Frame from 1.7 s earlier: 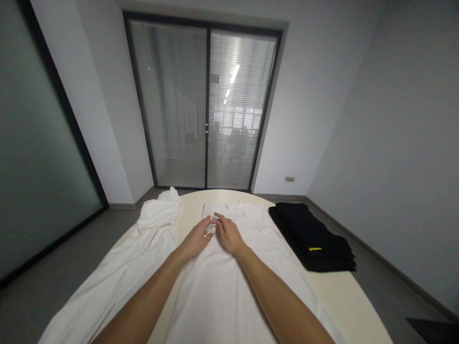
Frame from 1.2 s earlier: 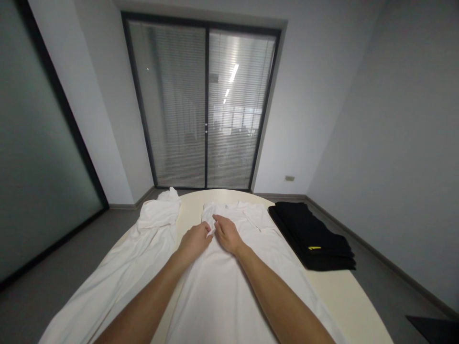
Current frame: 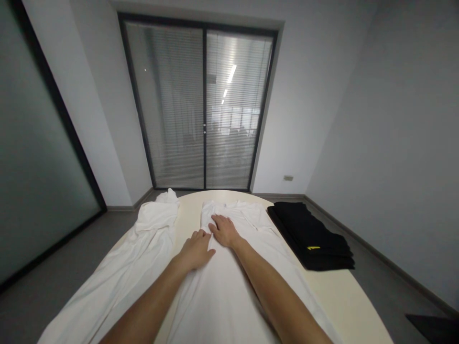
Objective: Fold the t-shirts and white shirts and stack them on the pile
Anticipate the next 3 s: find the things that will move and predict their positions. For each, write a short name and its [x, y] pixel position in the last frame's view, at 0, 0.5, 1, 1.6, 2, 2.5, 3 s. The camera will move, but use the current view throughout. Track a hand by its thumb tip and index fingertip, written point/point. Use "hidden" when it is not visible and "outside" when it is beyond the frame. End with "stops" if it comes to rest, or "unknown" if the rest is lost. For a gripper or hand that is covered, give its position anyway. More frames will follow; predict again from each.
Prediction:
white t-shirt: [227, 268] [231, 267] [228, 266] [236, 273] [235, 273] [237, 275] [240, 274]
left hand: [213, 251]/[211, 239] [218, 250]/[210, 234] [203, 249]/[201, 243] [204, 245]/[205, 248] [206, 242]/[207, 246] [209, 242]/[212, 245] [213, 237]/[216, 239]
right hand: [211, 224]/[211, 216] [235, 223]/[245, 216] [235, 220]/[238, 213] [185, 338]/[176, 316] [183, 324]/[180, 317] [196, 338]/[183, 325] [208, 338]/[197, 324]

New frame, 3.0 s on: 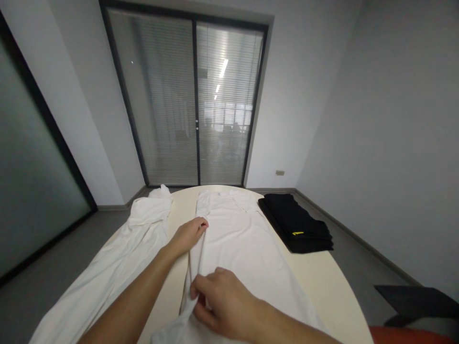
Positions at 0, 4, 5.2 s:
left hand: [205, 226]/[207, 228] [193, 224]/[198, 218] [194, 221]/[196, 216]
right hand: [199, 308]/[190, 298] outside [207, 221]/[206, 216]

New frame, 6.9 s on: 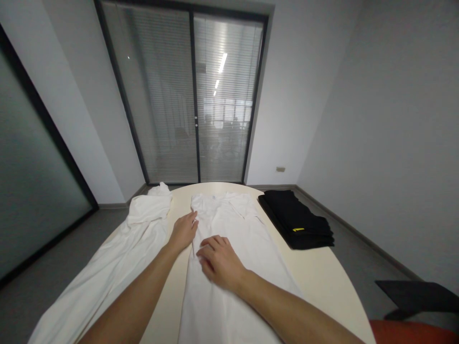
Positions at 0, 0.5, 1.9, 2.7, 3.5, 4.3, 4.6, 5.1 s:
left hand: [197, 221]/[199, 213] [192, 216]/[194, 211] [215, 205]/[217, 202] [200, 204]/[198, 198] [213, 225]/[208, 214] [221, 237]/[215, 223] [223, 239]/[219, 224] [222, 238]/[216, 222]
right hand: [203, 263]/[198, 257] [189, 334]/[177, 293] [218, 231]/[214, 227] [215, 234]/[211, 232] [213, 247]/[218, 227] [245, 219]/[248, 213] [251, 210]/[255, 209] [243, 204]/[239, 199]

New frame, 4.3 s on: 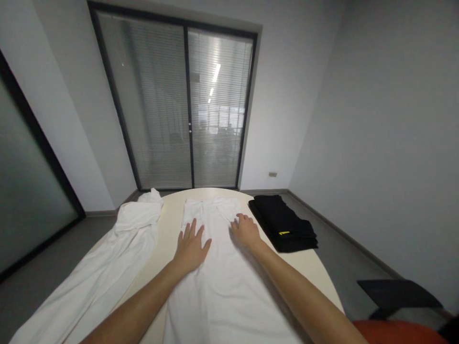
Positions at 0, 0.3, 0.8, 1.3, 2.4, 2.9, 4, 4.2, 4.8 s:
white t-shirt: [218, 266] [219, 261] [216, 259] [215, 260] [213, 254] [212, 257] [212, 269] [210, 268] [205, 269]
right hand: [233, 224]/[236, 217] [239, 215]/[244, 214] [232, 209]/[229, 204] [210, 223]/[210, 214] [210, 204]/[210, 193] [214, 220]/[220, 219] [243, 283]/[249, 281] [226, 281]/[227, 274] outside/[192, 325]

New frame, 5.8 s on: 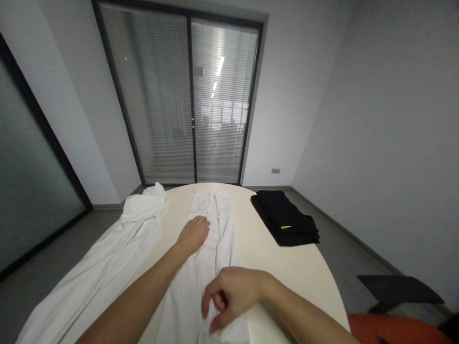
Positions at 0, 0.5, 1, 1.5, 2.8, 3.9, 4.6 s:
white t-shirt: [209, 258] [211, 255] [213, 243] [214, 245] [212, 249] stops
left hand: [208, 229]/[211, 228] [214, 246]/[212, 232] [218, 223]/[215, 215] [223, 250]/[221, 250] [212, 273]/[208, 279] [191, 225]/[193, 223] [186, 229]/[186, 224]
right hand: [219, 333]/[205, 317] [225, 248]/[223, 232] [231, 230]/[231, 231] [244, 288]/[245, 275] [246, 313]/[243, 296] [211, 294]/[199, 292] [187, 324]/[186, 297]

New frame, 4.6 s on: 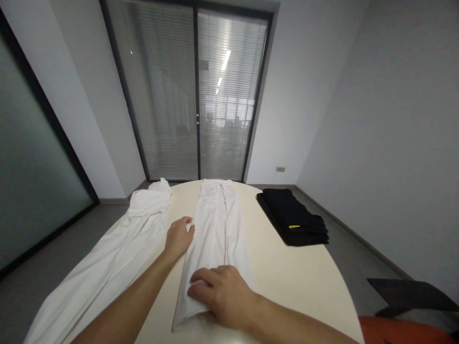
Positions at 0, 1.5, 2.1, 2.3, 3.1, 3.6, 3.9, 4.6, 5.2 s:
white t-shirt: [216, 246] [217, 257] [216, 258] [216, 257] [216, 254] [217, 252] [218, 251] [219, 252] [217, 247]
left hand: [191, 225]/[192, 220] [204, 233]/[207, 225] [202, 230]/[203, 228] [207, 238]/[206, 227] [207, 236]/[209, 220] [212, 236]/[216, 233] [225, 251]/[232, 248] [226, 249]/[227, 252] [217, 242]/[220, 245]
right hand: [194, 322]/[194, 294] [228, 342]/[213, 336] [238, 293]/[232, 289] [236, 286]/[229, 284] [222, 249]/[226, 227] [236, 278]/[234, 266] [247, 317]/[238, 301] [266, 343]/[251, 301] [271, 337]/[241, 306]

